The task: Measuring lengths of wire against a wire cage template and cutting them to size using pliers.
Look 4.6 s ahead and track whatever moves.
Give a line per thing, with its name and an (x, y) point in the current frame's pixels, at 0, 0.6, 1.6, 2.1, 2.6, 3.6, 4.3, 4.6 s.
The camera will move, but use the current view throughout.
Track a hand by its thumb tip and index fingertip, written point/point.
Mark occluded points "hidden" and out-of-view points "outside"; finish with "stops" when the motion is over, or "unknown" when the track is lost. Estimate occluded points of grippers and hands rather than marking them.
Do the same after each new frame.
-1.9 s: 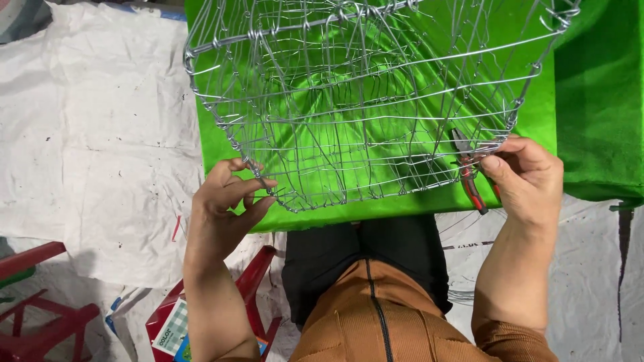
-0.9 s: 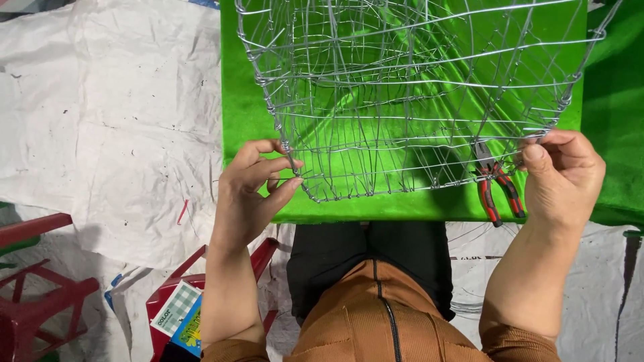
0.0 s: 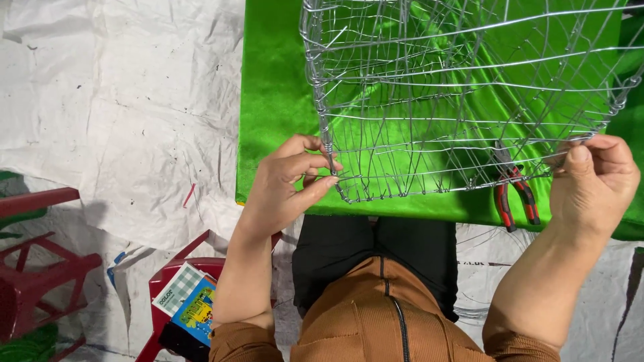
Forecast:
wire mesh cage: (453, 85) (432, 89) (445, 76) (441, 78) (444, 81) (444, 79) stops
long thin wire piece: (443, 169) (442, 165) (409, 159) (406, 163) (409, 164) (410, 163) (419, 164) (420, 162)
left hand: (334, 179)/(338, 170) (324, 177)/(338, 164) (312, 160)/(313, 162) (314, 167)/(320, 166) (311, 164)/(317, 166) (299, 154)/(301, 158) (315, 177)/(313, 174) (313, 167)/(312, 148)
right hand: (573, 150)/(586, 141) (584, 146)/(585, 145) (591, 146)/(594, 143) (583, 147)/(587, 142) (582, 151)/(590, 144) (576, 153)/(587, 144) stops

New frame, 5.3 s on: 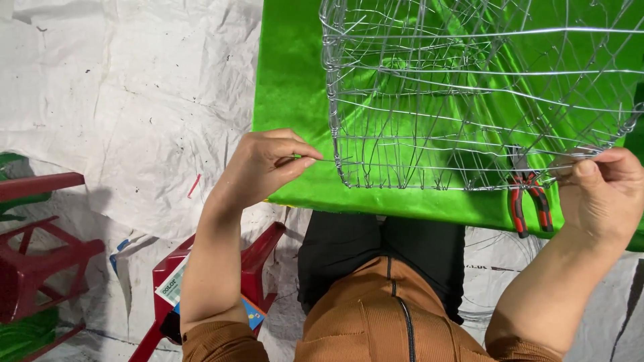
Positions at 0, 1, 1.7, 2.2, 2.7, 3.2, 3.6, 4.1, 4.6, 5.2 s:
wire mesh cage: (473, 80) (476, 76) (478, 77) (479, 78) (468, 88) (463, 105) stops
red and black pliers: (524, 185) (524, 185) (524, 185) (524, 185) (524, 185) (524, 185) (524, 185) (524, 179) (547, 200) (417, 278)
long thin wire piece: (438, 169) (429, 163) (424, 162) (422, 167) (412, 174) (411, 188) (403, 195) (407, 199) (411, 200) (376, 202)
left hand: (312, 160)/(321, 157) (303, 151)/(314, 152) (298, 140)/(305, 145) (299, 146)/(307, 143) (301, 158)/(313, 159) (312, 168)/(287, 192) (310, 188)/(316, 184) (314, 196)/(322, 195) (314, 201)/(321, 199) (315, 205)/(314, 203)
right hand: (580, 167)/(592, 155) (581, 166)/(594, 158) (579, 169)/(588, 164) (578, 172)/(587, 168) (575, 176)/(591, 161) (524, 224)/(542, 207) (514, 220)/(546, 202) (508, 199)/(531, 189) (543, 219)/(551, 220) (420, 298)/(411, 296)

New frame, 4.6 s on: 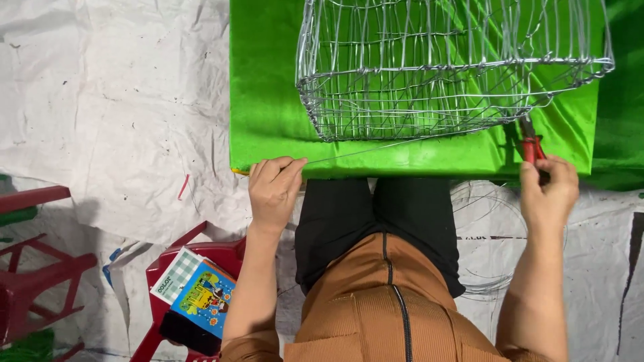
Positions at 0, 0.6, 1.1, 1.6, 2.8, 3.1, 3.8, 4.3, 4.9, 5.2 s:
red and black pliers: (531, 146) (411, 229) (346, 210) (340, 214) (335, 211) (337, 216) (337, 219) (355, 236) (525, 251) (557, 255)
long thin wire piece: (392, 145) (373, 144) (387, 150) (388, 149) (394, 149) (400, 152) (514, 158) stops
short wire offcut: hidden hidden hidden hidden hidden hidden (299, 206) (302, 201) (520, 234) (531, 238)
left hand: (298, 165)/(305, 161) (299, 166)/(298, 164) (301, 187)/(300, 187) (300, 190)/(297, 189) (300, 202)/(301, 202) (305, 204)/(309, 202) (305, 206)/(308, 205) (300, 203)/(309, 185) (509, 238)/(533, 224) (547, 242)/(566, 232)
right hand: (529, 165)/(537, 166) (415, 250)/(406, 251) (353, 234)/(347, 238) (346, 239)/(339, 241) (331, 237)/(334, 210) (326, 245)/(325, 236) (335, 256)/(323, 235) (353, 266)/(342, 258) (490, 248)/(505, 236) (518, 245)/(530, 237)

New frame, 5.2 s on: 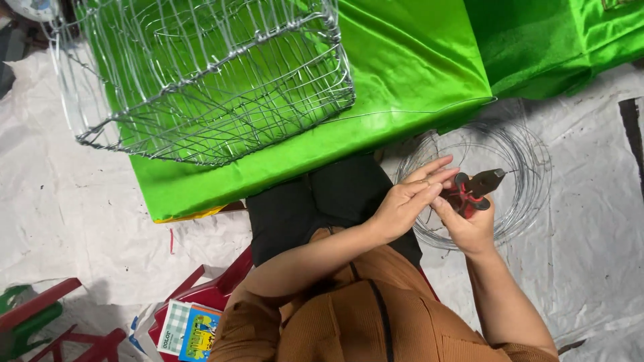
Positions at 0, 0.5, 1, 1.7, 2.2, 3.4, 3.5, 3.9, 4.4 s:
red and black pliers: (471, 193) (462, 181) (510, 165) outside outside (411, 30) (413, 33) (349, 42) (349, 42)
long thin wire piece: (408, 112) (411, 110) (390, 109) (361, 133) (352, 150) (282, 189) (284, 188) (299, 203) (277, 187)
short wire offcut: (435, 186) (449, 187) hidden hidden hidden hidden hidden hidden hidden
left hand: (440, 187)/(455, 170) (410, 115)/(414, 111) (399, 112)/(407, 118) (398, 140)/(408, 135) (390, 147)/(403, 143) (246, 221)/(253, 205) (249, 219)/(255, 205) (256, 218)/(268, 209) (300, 204)/(305, 195)
right hand: (434, 196)/(443, 183) (446, 190)/(455, 181) (497, 161)/(506, 165) (409, 33)/(412, 15) (405, 24)/(409, 1) (423, 52)/(429, 41) (421, 53)/(433, 42) (387, 78)/(396, 58) (339, 185)/(336, 191)

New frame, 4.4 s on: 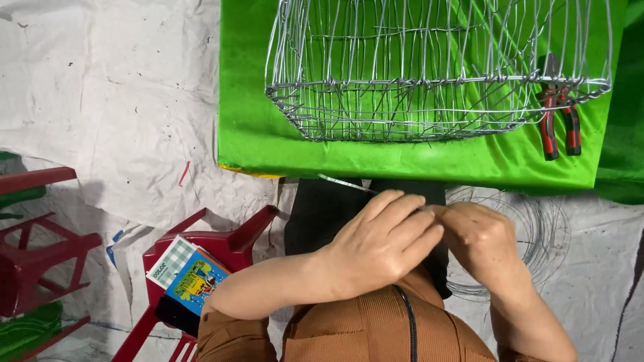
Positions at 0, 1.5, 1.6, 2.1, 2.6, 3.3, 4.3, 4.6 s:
red and black pliers: (555, 101) (566, 101) (588, 99) (510, 194) (444, 203) (422, 204) stops
long thin wire piece: (387, 196) (356, 195) (355, 193) (345, 192) (335, 201) (315, 206) (310, 219) (309, 221)
left hand: (432, 232)/(441, 227) (367, 194)/(375, 188) (365, 194)/(374, 186) (358, 193)/(367, 184) (345, 201)/(356, 191) (332, 198)/(343, 190) (339, 201)/(352, 194) (345, 203)/(355, 197)
right hand: (437, 216)/(432, 220) (558, 111)/(578, 107) (579, 111)/(592, 114) (520, 217)/(498, 209) (459, 237)/(432, 231) (427, 233)/(408, 214) (426, 227)/(407, 213) (421, 231)/(404, 214)

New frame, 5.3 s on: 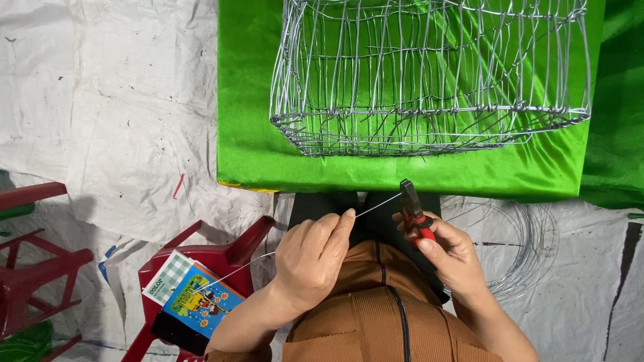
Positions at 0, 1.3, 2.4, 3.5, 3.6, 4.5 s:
red and black pliers: (417, 219) (420, 220) (422, 228) (411, 253) (410, 257) (454, 227)
long thin wire piece: (307, 237) (304, 236) (303, 238) (308, 237) (308, 237) (324, 234)
left hand: (339, 219)/(350, 212) (341, 214)/(350, 212) (338, 222)/(350, 218) (347, 240)/(354, 232) (348, 240)/(355, 233) (350, 231)/(359, 223)
right hand: (419, 242)/(407, 235) (424, 245)/(412, 248) (426, 252)/(421, 260) (431, 248)/(422, 274) (427, 248)/(425, 272) (426, 251)/(437, 257)

